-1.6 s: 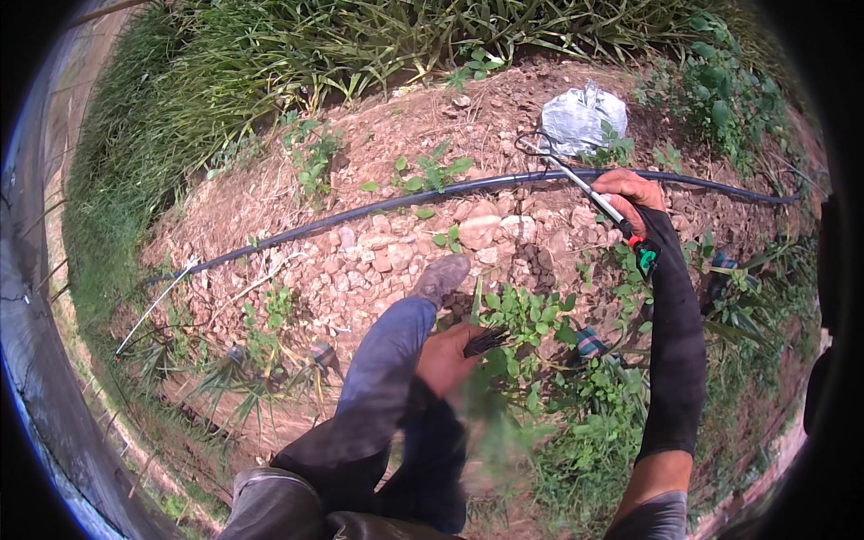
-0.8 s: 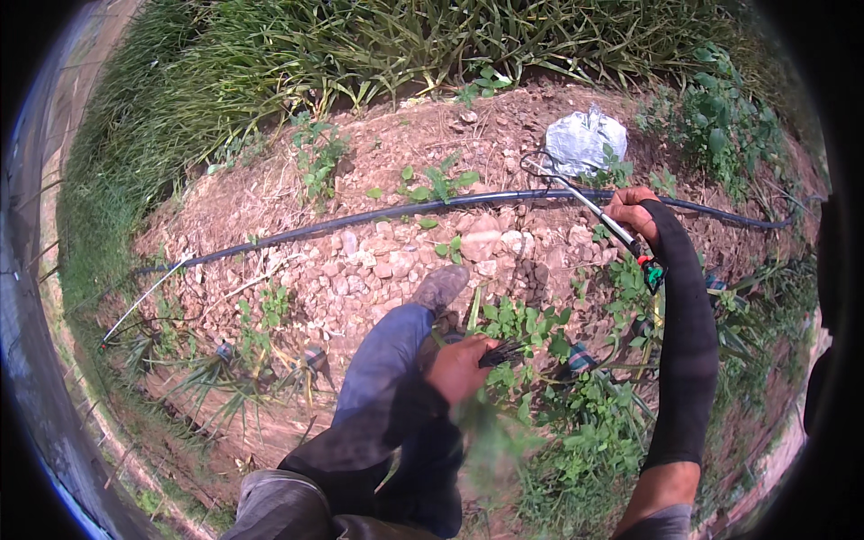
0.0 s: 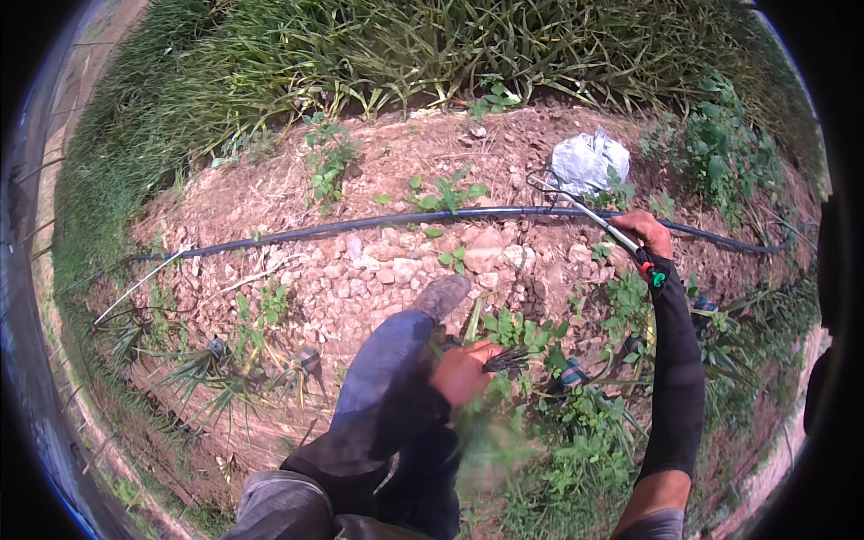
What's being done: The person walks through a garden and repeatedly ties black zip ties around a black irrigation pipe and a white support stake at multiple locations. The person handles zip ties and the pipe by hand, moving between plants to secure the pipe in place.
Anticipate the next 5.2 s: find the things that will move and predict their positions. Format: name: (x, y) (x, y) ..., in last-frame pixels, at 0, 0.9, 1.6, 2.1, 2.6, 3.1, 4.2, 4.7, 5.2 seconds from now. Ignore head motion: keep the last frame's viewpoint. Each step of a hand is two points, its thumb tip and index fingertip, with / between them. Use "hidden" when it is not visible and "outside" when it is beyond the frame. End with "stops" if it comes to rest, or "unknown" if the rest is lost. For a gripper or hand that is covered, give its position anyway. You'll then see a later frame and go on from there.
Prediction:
bundle of black zip ties: (502, 360) (506, 357) (506, 357) (506, 356) (507, 356) (504, 357) (489, 365) (433, 338) (406, 397)
left hand: (492, 377)/(503, 350) (496, 366)/(505, 348) (495, 371)/(505, 349) (497, 371)/(503, 344) (498, 372)/(501, 344) (495, 373)/(497, 346) (488, 374)/(489, 356) (446, 352)/(447, 350) (430, 421)/(438, 416)
right hand: (621, 235)/(618, 224) (623, 240)/(618, 228) (609, 218)/(606, 224) (600, 233)/(618, 220) (616, 217)/(628, 209) (617, 218)/(625, 210) (624, 239)/(631, 235) (582, 313)/(605, 289) (447, 492)/(446, 487)

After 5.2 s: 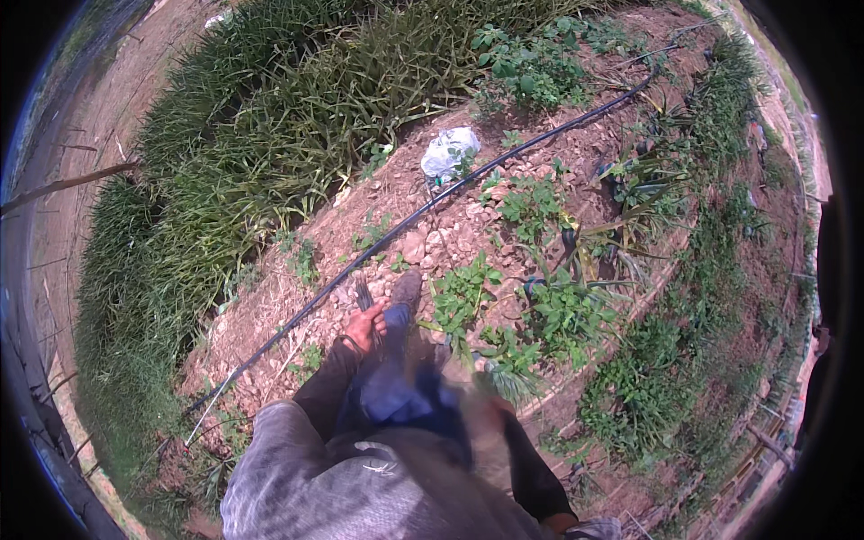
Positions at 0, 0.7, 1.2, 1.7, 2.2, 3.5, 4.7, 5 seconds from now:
bundle of black zip ties: (365, 298) hidden hidden (508, 472) (492, 479) (452, 534) outside (300, 535)
left hand: (381, 304)/(388, 304) (482, 440)/(474, 438) (503, 476)/(498, 473) (493, 482)/(489, 477) (481, 481)/(482, 478) (453, 532)/(456, 530) outside (308, 539)/(309, 537)
right hand: (481, 399)/(480, 398) (497, 444)/(496, 438) (528, 505)/(526, 497) (512, 496)/(515, 488) (485, 485)/(484, 478) outside outside (303, 537)/(302, 537)

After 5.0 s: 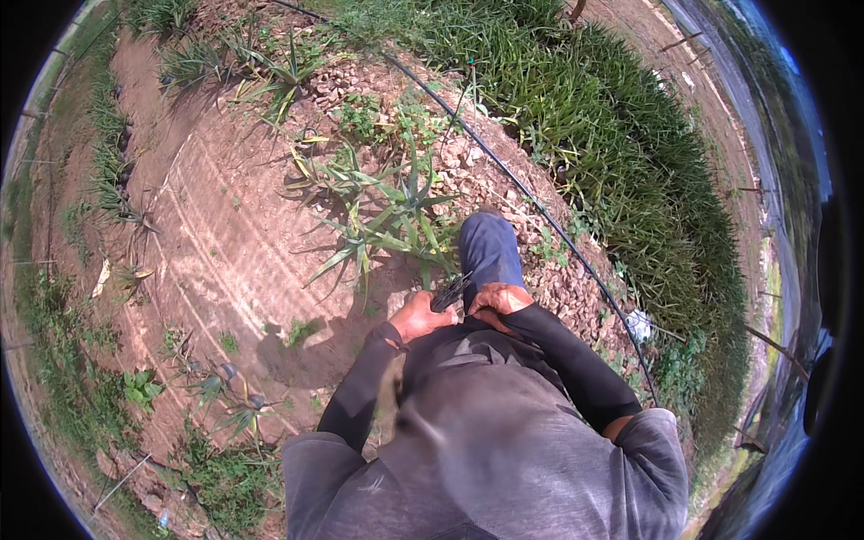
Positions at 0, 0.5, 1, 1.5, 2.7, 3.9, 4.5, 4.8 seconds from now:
bundle of black zip ties: (447, 294) (418, 146) (446, 92) (456, 97) (465, 100) (465, 94) (468, 81) (468, 78)
left hand: (455, 317)/(452, 315) (439, 151)/(438, 157) (459, 97)/(457, 97) (465, 91)/(468, 93) (476, 97)/(476, 100) (476, 91)/(477, 95) (477, 86)/(476, 89) (477, 83)/(477, 85)
right hand: (482, 312)/(477, 310) (514, 159)/(512, 156) (500, 88)/(498, 87) (487, 84)/(484, 84) (485, 92)/(481, 87) (485, 94)/(482, 89) (485, 85)/(484, 83) (485, 81)/(487, 78)

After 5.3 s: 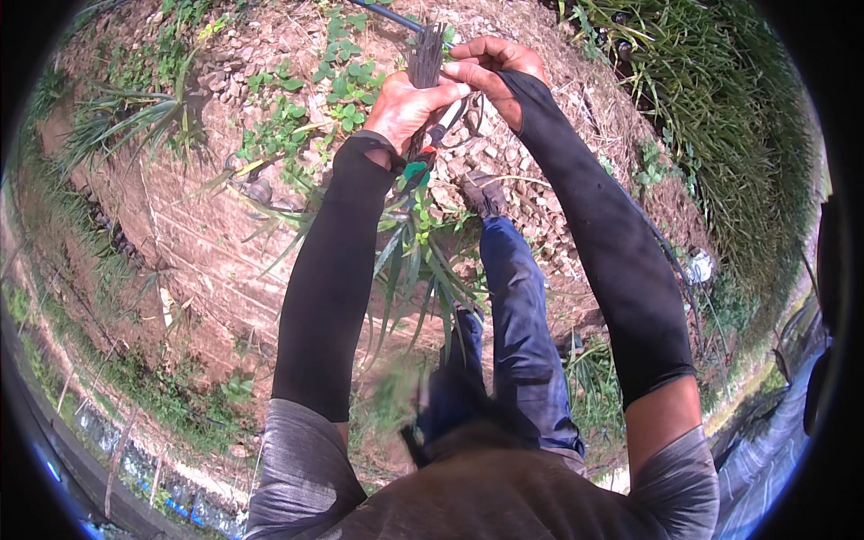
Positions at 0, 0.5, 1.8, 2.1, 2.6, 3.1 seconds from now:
bundle of black zip ties: (424, 73) (422, 75) (413, 71) (420, 70) (415, 85) (418, 91)
left hand: (460, 89)/(458, 85) (456, 84)/(453, 88) (444, 82)/(448, 86) (451, 87)/(447, 85) (449, 82)/(452, 91) (443, 85)/(447, 97)
right hand: (454, 70)/(454, 56) (470, 70)/(465, 56) (474, 107)/(474, 101) (475, 100)/(477, 92) (476, 95)/(464, 88) (470, 96)/(458, 86)

